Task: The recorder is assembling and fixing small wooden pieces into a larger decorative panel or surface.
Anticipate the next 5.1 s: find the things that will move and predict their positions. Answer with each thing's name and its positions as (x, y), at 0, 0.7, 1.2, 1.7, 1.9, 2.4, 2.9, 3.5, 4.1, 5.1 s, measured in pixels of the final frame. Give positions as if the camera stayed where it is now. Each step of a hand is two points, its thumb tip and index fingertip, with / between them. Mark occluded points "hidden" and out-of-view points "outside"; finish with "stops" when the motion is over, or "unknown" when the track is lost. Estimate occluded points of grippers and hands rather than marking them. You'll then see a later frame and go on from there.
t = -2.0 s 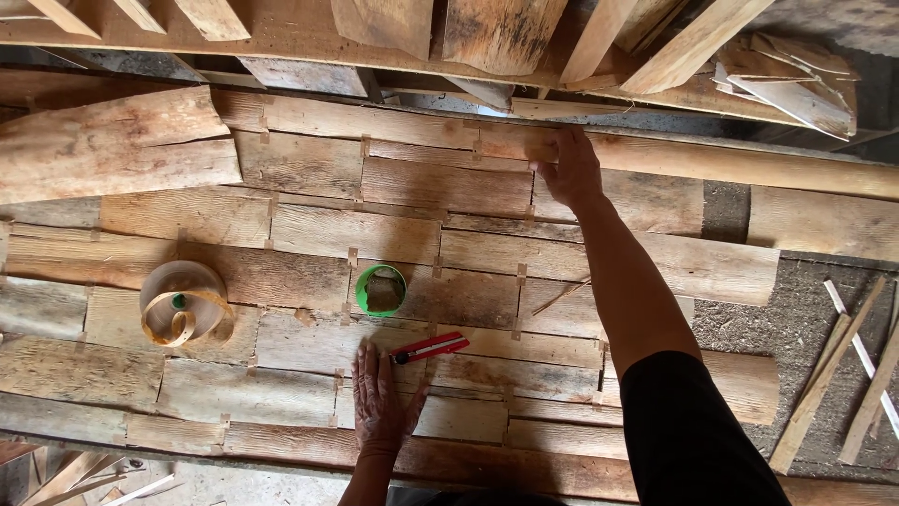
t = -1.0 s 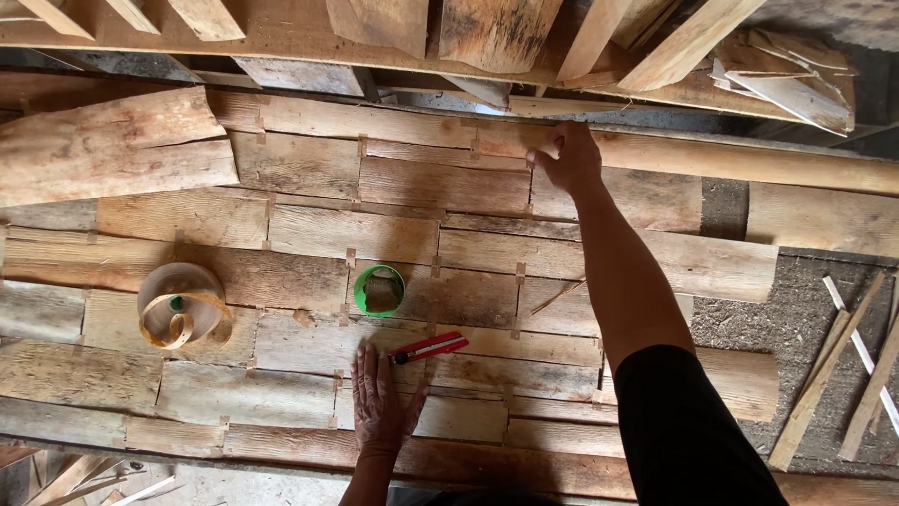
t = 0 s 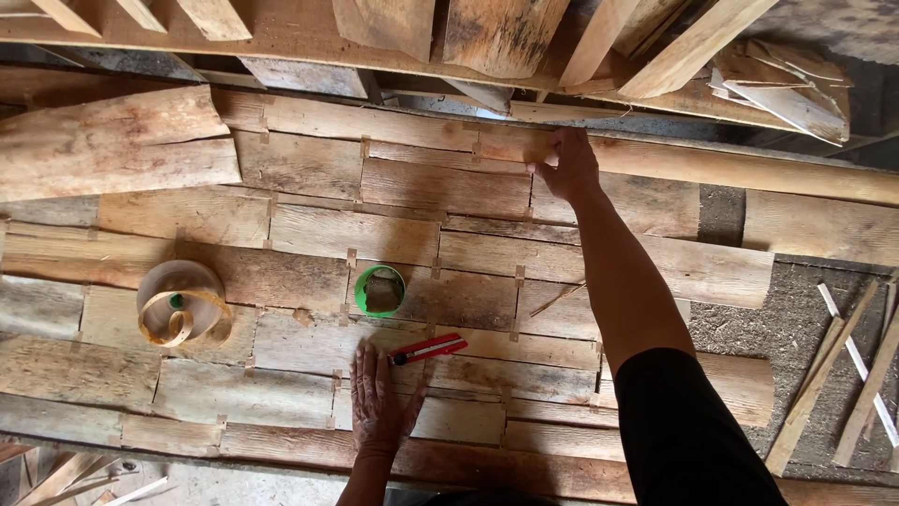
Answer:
small piece of brown tape: (302, 316) (302, 316) (302, 316) (302, 316) hidden hidden hidden (319, 323) (318, 324) (400, 300)
left hand: (424, 385)/(379, 351) (422, 385)/(377, 352) (431, 394)/(375, 355) (378, 381)/(335, 354) (330, 352)/(288, 330) (302, 346)/(286, 328) (271, 365)/(258, 349) (282, 342)/(281, 325) (304, 338)/(298, 322) (389, 308)/(388, 293)
right hand: (529, 167)/(553, 141) (520, 183)/(542, 144) (518, 193)/(535, 151) (459, 375)/(466, 347) (426, 401)/(429, 370) (373, 384)/(373, 357) (332, 358)/(307, 327) (332, 350)/(314, 328) (320, 325)/(322, 322) (403, 313)/(405, 303)

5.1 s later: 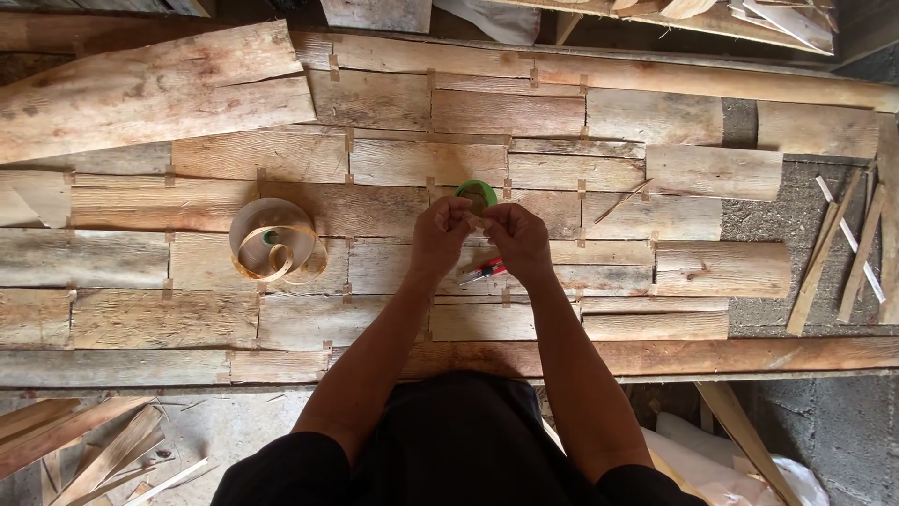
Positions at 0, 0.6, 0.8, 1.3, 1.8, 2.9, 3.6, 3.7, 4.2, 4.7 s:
small piece of brown tape: (476, 215) (472, 202) (469, 206) (469, 208) (480, 208) (474, 207) (468, 201) (469, 206) (538, 226) (654, 172)
left hand: (474, 218)/(471, 205) (456, 206)/(458, 183) (462, 206)/(437, 191) (475, 206)/(431, 184) (468, 200)/(450, 184) (468, 207)/(454, 180) (462, 202)/(445, 179) (469, 205)/(448, 186) (535, 226)/(518, 208) (579, 254)/(576, 228)
right hand: (486, 222)/(485, 214) (480, 206)/(493, 196) (478, 208)/(494, 196) (476, 213)/(496, 207) (494, 211)/(511, 201) (491, 240)/(482, 205) (486, 234)/(499, 204) (485, 226)/(506, 205) (550, 221)/(549, 220) (659, 168)/(657, 170)

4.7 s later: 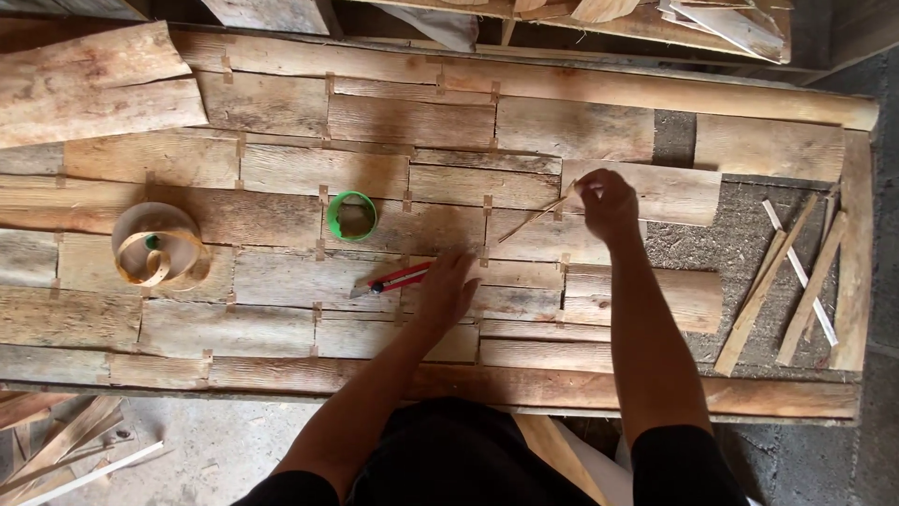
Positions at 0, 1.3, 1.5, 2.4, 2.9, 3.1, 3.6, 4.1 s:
small piece of brown tape: (576, 191) (551, 165) stops
left hand: (478, 281)/(473, 255) (541, 224)/(535, 172) (548, 220)/(542, 169) (552, 214)/(550, 157) (554, 217)/(529, 169) (553, 220)/(531, 163) (551, 222)/(532, 162) (543, 227)/(532, 161)
right hand: (580, 186)/(579, 188) (553, 160)/(559, 159) (553, 159)/(560, 158) (549, 157)/(562, 156) (550, 168)/(566, 150) (553, 158)/(568, 157) (546, 155)/(570, 153) (549, 166)/(568, 148)

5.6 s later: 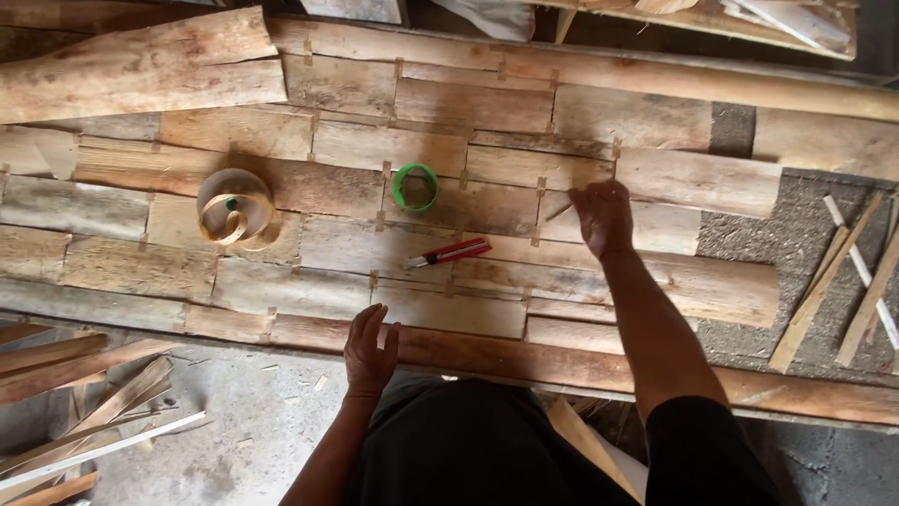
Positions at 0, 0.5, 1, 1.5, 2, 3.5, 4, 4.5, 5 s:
roll of brown paper tape: (233, 205) (233, 205) (220, 209) (217, 203) (212, 199) (538, 207) (576, 208) stops
red utility knife: (451, 252) (451, 252) (434, 254) (440, 257) (449, 261) (636, 304) stops
bunch of narrow wood strips: (844, 278) (844, 278) (844, 278) (844, 278) (844, 278) (844, 278) (844, 278) (829, 277) (881, 287)
left hand: (396, 326)/(385, 309) (323, 304)/(305, 294) (282, 234)/(215, 199) (280, 217)/(220, 173) (265, 209)/(215, 173) (550, 246)/(562, 189) (566, 267)/(552, 248) (569, 285)/(554, 273) (573, 307)/(560, 291)
right hand: (578, 200)/(572, 194) (507, 248)/(495, 238) (425, 277)/(428, 239) (434, 267)/(429, 252) (441, 273)/(440, 256) (654, 296)/(679, 289) (803, 286)/outside (800, 287)/(858, 278) (859, 299)/(883, 291)

